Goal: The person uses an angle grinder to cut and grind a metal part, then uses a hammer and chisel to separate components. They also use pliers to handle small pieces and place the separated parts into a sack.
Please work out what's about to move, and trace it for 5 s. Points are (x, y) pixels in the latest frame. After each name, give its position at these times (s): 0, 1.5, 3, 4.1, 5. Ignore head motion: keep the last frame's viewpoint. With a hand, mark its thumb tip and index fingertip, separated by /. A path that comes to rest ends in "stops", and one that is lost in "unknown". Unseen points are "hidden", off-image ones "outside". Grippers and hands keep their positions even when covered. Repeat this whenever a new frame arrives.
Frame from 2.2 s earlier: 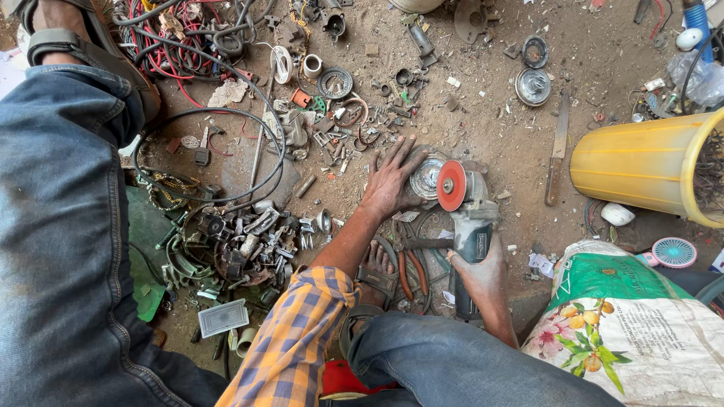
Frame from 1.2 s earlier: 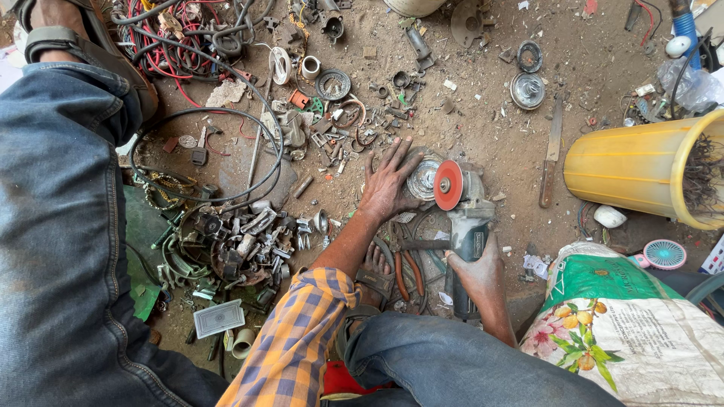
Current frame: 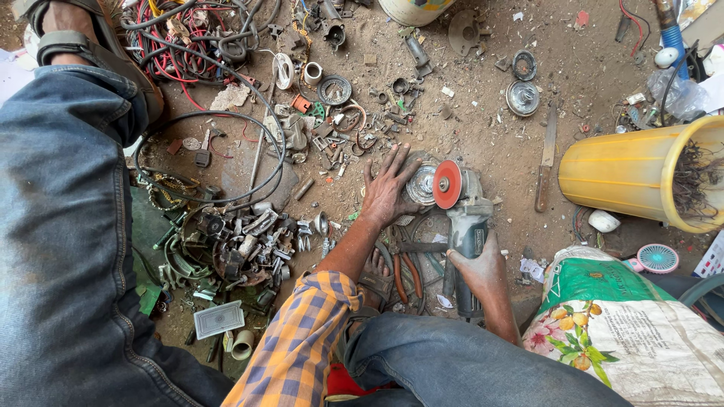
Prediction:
angle grinder with red disc: (466, 226) (467, 225) (512, 238) (554, 236) (540, 245)
left hand: (419, 222)/(421, 160) (422, 218)/(420, 161) (418, 223)/(411, 166) (458, 285)/(478, 267) (372, 176)/(374, 168)
right hand: (450, 252)/(475, 236) (452, 249)/(477, 234) (482, 264)/(489, 253) (507, 240)/(512, 236) (505, 243)/(516, 245)

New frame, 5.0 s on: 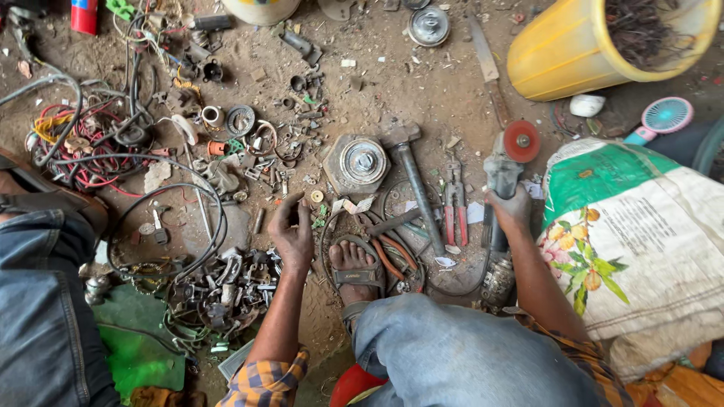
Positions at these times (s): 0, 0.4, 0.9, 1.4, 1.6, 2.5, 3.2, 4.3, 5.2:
angle grinder with red disc: (503, 187) (497, 200) (463, 231) stops
steel chisel: (394, 222) (394, 222) (404, 209) (419, 192) (411, 163) (398, 163) (400, 162) (395, 155) (397, 149)
hammer with metal handle: (415, 177) (415, 177) (415, 177) (415, 177) (415, 177) (415, 177) (415, 177) (424, 194) (527, 149)
left hand: (301, 204)/(302, 196) (295, 225)/(295, 220) (271, 228)/(272, 224) (289, 227)/(293, 224) (300, 229)/(302, 222) (311, 225)/(310, 215) (310, 226)/(311, 220) (387, 178)/(384, 157) (386, 175)/(385, 155)
right hand: (487, 191)/(502, 186) (482, 210)/(509, 193) (401, 246)/(387, 232) (429, 205)/(432, 195) (406, 172)/(410, 162) (390, 175)/(393, 161) (392, 173)/(396, 159) (425, 230)/(436, 220) (484, 212)/(493, 208)

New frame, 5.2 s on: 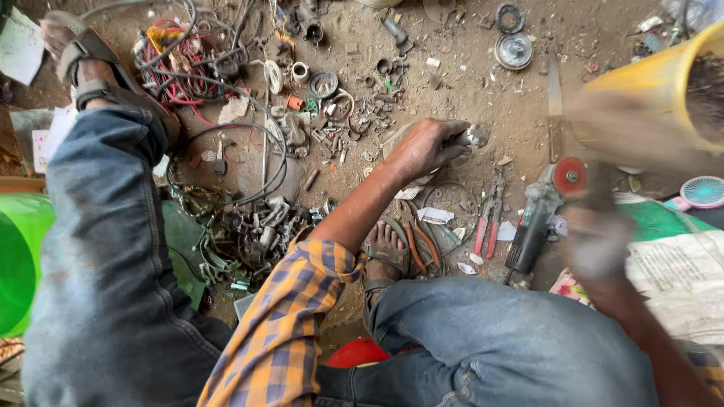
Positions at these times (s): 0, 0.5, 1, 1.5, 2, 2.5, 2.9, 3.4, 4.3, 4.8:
steel chisel: (466, 138) (459, 135) (364, 150) (364, 196) (353, 206) stops
hammer with metal handle: (605, 164) (602, 171) (483, 230) (452, 229) (439, 217) (436, 211) (449, 213) (476, 212) (480, 181) (480, 181)
left hand: (463, 151)/(466, 133) (457, 149)/(463, 130) (365, 147)/(365, 139) (363, 193)/(357, 192) (223, 137)/(214, 129) (214, 162)/(213, 158) (231, 249)/(224, 240) (261, 196)/(263, 193) (394, 195)/(380, 153) (414, 189)/(394, 127)
right hand: (549, 209)/(555, 209) (589, 225)/(590, 239) (487, 260)/(490, 259) (462, 252)/(471, 242) (445, 232)/(447, 223) (442, 233)/(444, 223) (432, 230)/(436, 221) (453, 212)/(465, 194) (413, 181)/(432, 120) (422, 173)/(460, 129)

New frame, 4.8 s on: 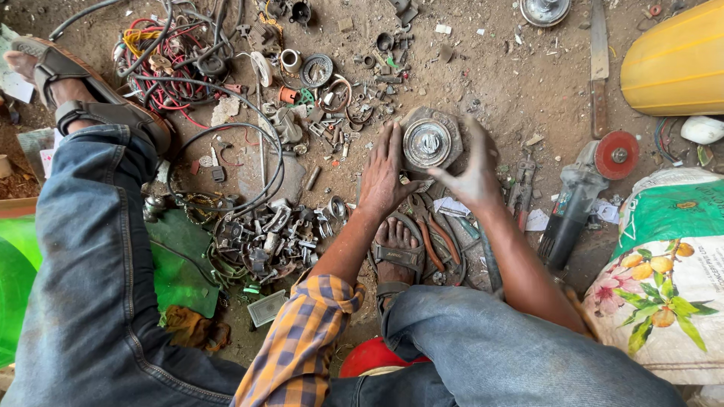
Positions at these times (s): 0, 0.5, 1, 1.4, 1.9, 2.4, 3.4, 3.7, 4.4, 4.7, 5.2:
small teal screwdriver: (468, 226) (467, 227) (466, 227) (464, 228) (472, 225) (466, 228) (451, 164) (448, 162) (449, 160) (444, 160) (450, 156)
left hand: (422, 190)/(393, 123) (355, 181)/(339, 160) (367, 201)/(347, 187) (367, 192)/(354, 178) (357, 191)/(343, 172) (388, 192)/(377, 171) (432, 185)/(422, 112) (430, 185)/(423, 113) (431, 178)/(421, 112) stops
right hand: (430, 171)/(471, 117) (448, 235)/(458, 217) (446, 233)/(453, 219) (453, 226)/(459, 209) (468, 228)/(471, 216) (469, 246)/(482, 236) (457, 186)/(454, 164) (461, 190)/(451, 165) (454, 172)/(449, 166) (448, 169)/(434, 171) (451, 169)/(454, 173)

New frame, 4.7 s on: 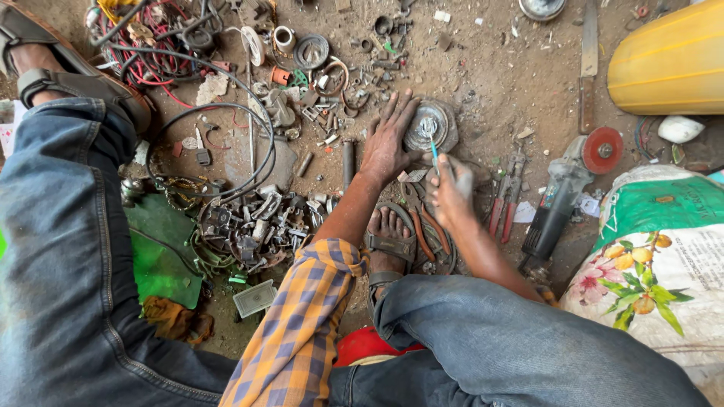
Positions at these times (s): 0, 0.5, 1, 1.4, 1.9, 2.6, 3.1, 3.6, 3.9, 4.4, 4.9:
small teal screwdriver: (434, 151) (440, 147) (444, 120) (474, 160) (451, 189) (417, 206) (447, 164) (442, 152) (441, 145) (441, 147) (477, 123)
left hand: (425, 163)/(418, 97) (427, 166)/(415, 100) (430, 170)/(417, 104) (432, 169)/(407, 103) (408, 183)/(402, 167) (380, 180)/(389, 176) (392, 173)/(371, 134) (419, 167)/(408, 110) (425, 163)/(409, 110) (418, 154)/(408, 107) (402, 164)/(386, 127)
right hand: (441, 158)/(426, 159) (443, 158)/(445, 162) (443, 130)/(439, 133) (469, 164)/(469, 132) (446, 199)/(444, 168) (418, 218)/(417, 206) (451, 180)/(453, 158) (448, 174)/(449, 152) (443, 167)/(445, 142) (440, 159)/(444, 140) (465, 130)/(466, 115)

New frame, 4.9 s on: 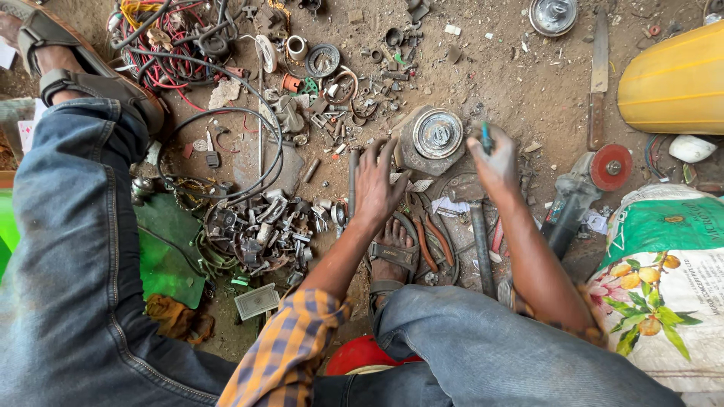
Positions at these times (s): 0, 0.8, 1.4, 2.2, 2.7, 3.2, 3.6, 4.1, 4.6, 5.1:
round silver metal part: (438, 133) (437, 149) (453, 141) (458, 161) (431, 171) (436, 146) stops
small teal screwdriver: (485, 136) (444, 179) (460, 157) (462, 164) (463, 168) (470, 163) (453, 171) stops
left hand: (409, 175)/(394, 138) (376, 184)/(369, 156) (374, 184)/(365, 159) (401, 182)/(389, 154) (403, 158)/(435, 167) (416, 160)/(407, 127) (437, 181)/(426, 109) (432, 186)/(434, 113) stops
right hand: (472, 142)/(474, 128) (439, 179)/(442, 167) (427, 164)/(471, 113) (492, 155)/(453, 154) (456, 177)/(445, 162) (465, 169)/(468, 155) (455, 188)/(454, 166) (456, 186)/(454, 164) (452, 176)/(452, 160) (458, 176)/(458, 162)

